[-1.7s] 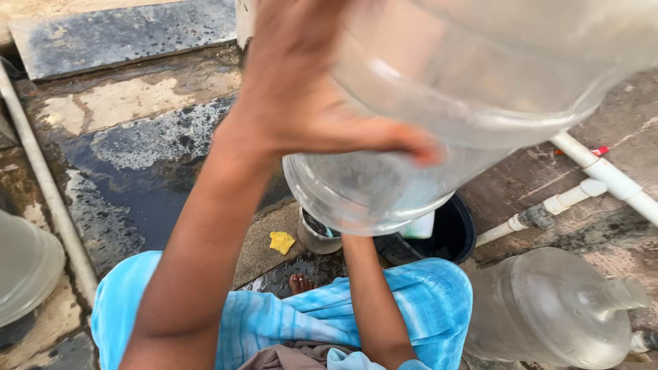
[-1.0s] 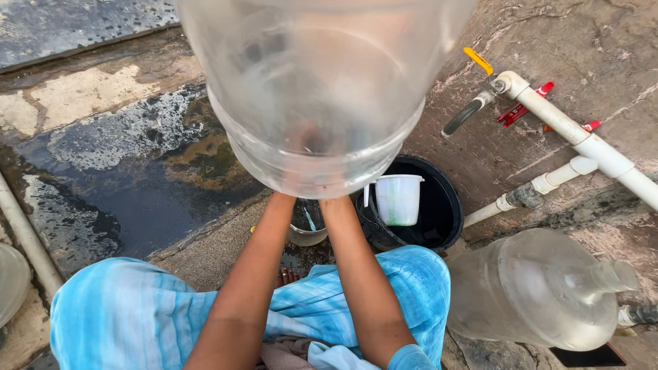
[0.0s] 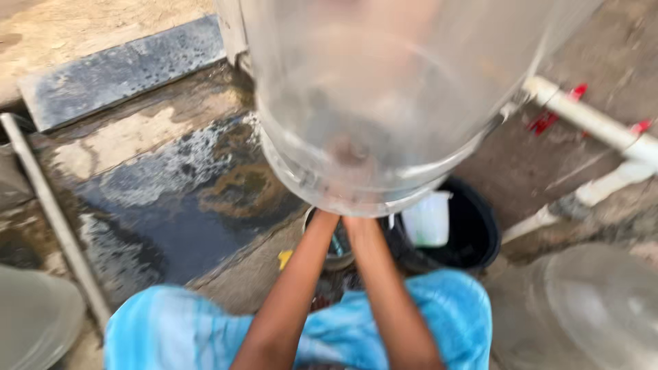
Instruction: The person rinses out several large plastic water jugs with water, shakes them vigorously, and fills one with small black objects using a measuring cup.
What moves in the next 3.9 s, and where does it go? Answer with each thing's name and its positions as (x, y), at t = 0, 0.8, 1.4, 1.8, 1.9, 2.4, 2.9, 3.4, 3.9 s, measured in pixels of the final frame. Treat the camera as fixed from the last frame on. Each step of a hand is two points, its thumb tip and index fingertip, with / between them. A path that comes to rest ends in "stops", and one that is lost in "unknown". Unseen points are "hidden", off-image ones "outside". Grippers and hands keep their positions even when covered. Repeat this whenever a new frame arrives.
large clear plastic water jug: (380, 92) (391, 102) (403, 114) (344, 111) (323, 105) (217, 167) (210, 179) stops
white plastic measuring cup: (426, 218) (426, 218) (426, 218) (426, 218) (426, 218) (426, 218) (426, 218) (426, 218) (424, 204)
right hand: (364, 157)/(350, 153) (363, 151)/(350, 148) (357, 164)/(345, 163) (364, 154)/(352, 154) (371, 152)/(359, 151) (228, 109)/(246, 102) (263, 97)/(263, 111) (342, 198)/(335, 189) (431, 191)/(439, 193)

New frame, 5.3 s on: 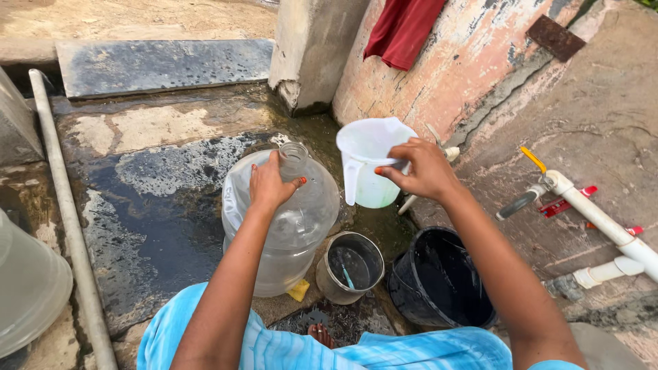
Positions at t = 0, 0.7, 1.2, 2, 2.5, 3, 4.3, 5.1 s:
large clear plastic water jug: (281, 218) (280, 211) (276, 204) (268, 192) (268, 192) (284, 208) (292, 209) (273, 198)
white plastic measuring cup: (374, 161) (334, 139) (388, 154) (434, 213) (430, 205) (374, 141) (382, 150) (446, 254)
left hand: (303, 182)/(280, 156) (305, 178)/(276, 146) (306, 177)/(308, 177) (324, 194)/(330, 191) (348, 194)/(346, 190) (302, 164)/(265, 133) (318, 191)/(271, 157) (225, 263)/(229, 270)
right hand: (379, 173)/(392, 167) (342, 150)/(353, 134) (396, 159)/(411, 152) (422, 220)/(434, 218) (417, 211)/(430, 208) (363, 152)/(376, 139) (361, 180)/(369, 168) (263, 149)/(287, 128)

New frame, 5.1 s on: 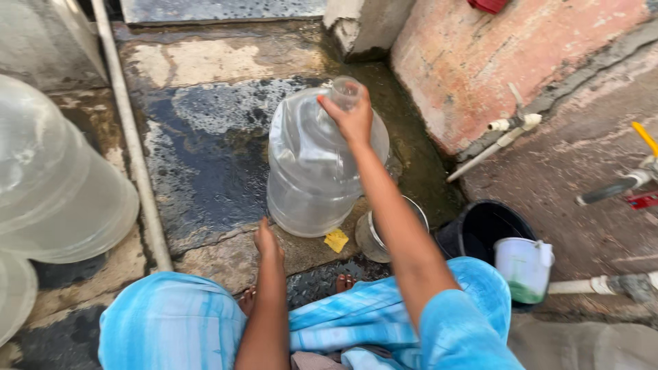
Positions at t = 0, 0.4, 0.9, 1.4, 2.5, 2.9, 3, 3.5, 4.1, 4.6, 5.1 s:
large clear plastic water jug: (321, 159) (323, 132) (255, 119) (336, 96) (302, 146) (312, 70) (314, 64) (285, 172) (307, 119) (297, 84) (297, 154)
left hand: (262, 216)/(265, 222) (237, 205)/(252, 204) (234, 218)/(250, 196) (193, 131)/(198, 125) (235, 108)/(203, 106) (132, 64)/(161, 61) (119, 71)/(153, 65) (214, 112)/(184, 127) (217, 106)/(190, 96) (163, 90)/(161, 78) (230, 111)/(189, 113)
right hand: (316, 104)/(344, 81) (371, 63)/(376, 44) (228, 52)/(237, 3) (522, 37)/(508, 61) (418, 158)/(399, 173) (451, 133)/(438, 130) (460, 127)/(442, 118) (403, 166)/(390, 184) (435, 136)/(415, 144) (441, 133)/(425, 133) (416, 155)/(402, 167)

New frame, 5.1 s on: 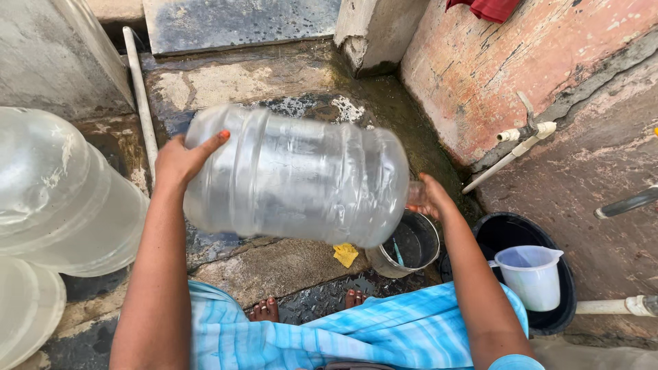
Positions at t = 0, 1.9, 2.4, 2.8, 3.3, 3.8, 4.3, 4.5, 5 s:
large clear plastic water jug: (298, 177) (404, 116) (433, 107) (446, 108) (442, 87) (446, 97) (550, 124) (516, 119) (476, 117)
left hand: (226, 141)/(191, 143) (480, 102)/outside unknown
right hand: (422, 174)/(408, 186) (366, 194)/(351, 185) (357, 181)/(343, 171) (355, 186)/(342, 177) (380, 173)/(367, 164) (416, 178)/(404, 169) (427, 184)/(415, 174) (431, 180)/(419, 169) (430, 190)/(419, 180)

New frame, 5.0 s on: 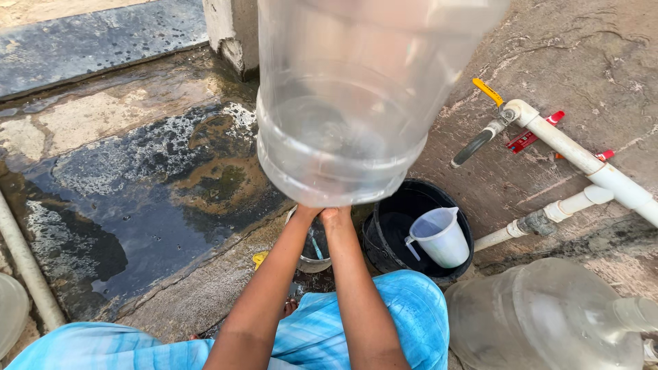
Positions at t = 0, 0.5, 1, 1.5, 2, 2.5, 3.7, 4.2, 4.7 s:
large clear plastic water jug: (355, 92) (392, 101) (377, 46) (348, 93) (466, 132) (386, 86) (215, 26) outside (205, 27)
left hand: (342, 179)/(336, 164) (350, 178)/(345, 162) (368, 152)/(360, 136) (347, 176)/(342, 162) (351, 180)/(349, 164) (352, 172)/(348, 158) (216, 139)/(236, 130) (179, 140)/(197, 127) (108, 123)/(130, 117)
right hand: (336, 168)/(325, 161) (350, 179)/(340, 173) (362, 148)/(352, 141) (350, 172)/(338, 162) (353, 181)/(340, 172) (354, 171)/(336, 164) (207, 138)/(219, 118) (184, 129)/(195, 108) (205, 129)/(211, 112)

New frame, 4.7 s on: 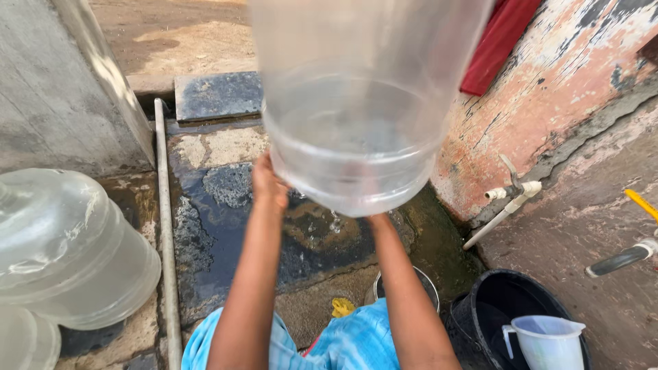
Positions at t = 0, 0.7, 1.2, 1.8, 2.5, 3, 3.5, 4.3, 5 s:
large clear plastic water jug: (360, 98) (430, 95) (280, 85) (273, 110) (419, 110) (362, 102) (293, 107) (331, 107) (455, 105)
left hand: (266, 155)/(281, 153) (265, 131)/(279, 91) (207, 132)/(223, 101) (181, 136)/(199, 96) (212, 120)/(239, 102) (224, 132)/(261, 102) (179, 132)/(203, 115) (174, 126)/(218, 111) (229, 130)/(276, 107)
right hand: (335, 175)/(340, 161) (360, 167)/(369, 158) (328, 172)/(340, 159) (337, 178)/(341, 165) (329, 189)/(335, 175) (338, 177)/(354, 163) (314, 208)/(326, 174) (329, 190)/(340, 165) (352, 182)/(363, 163)

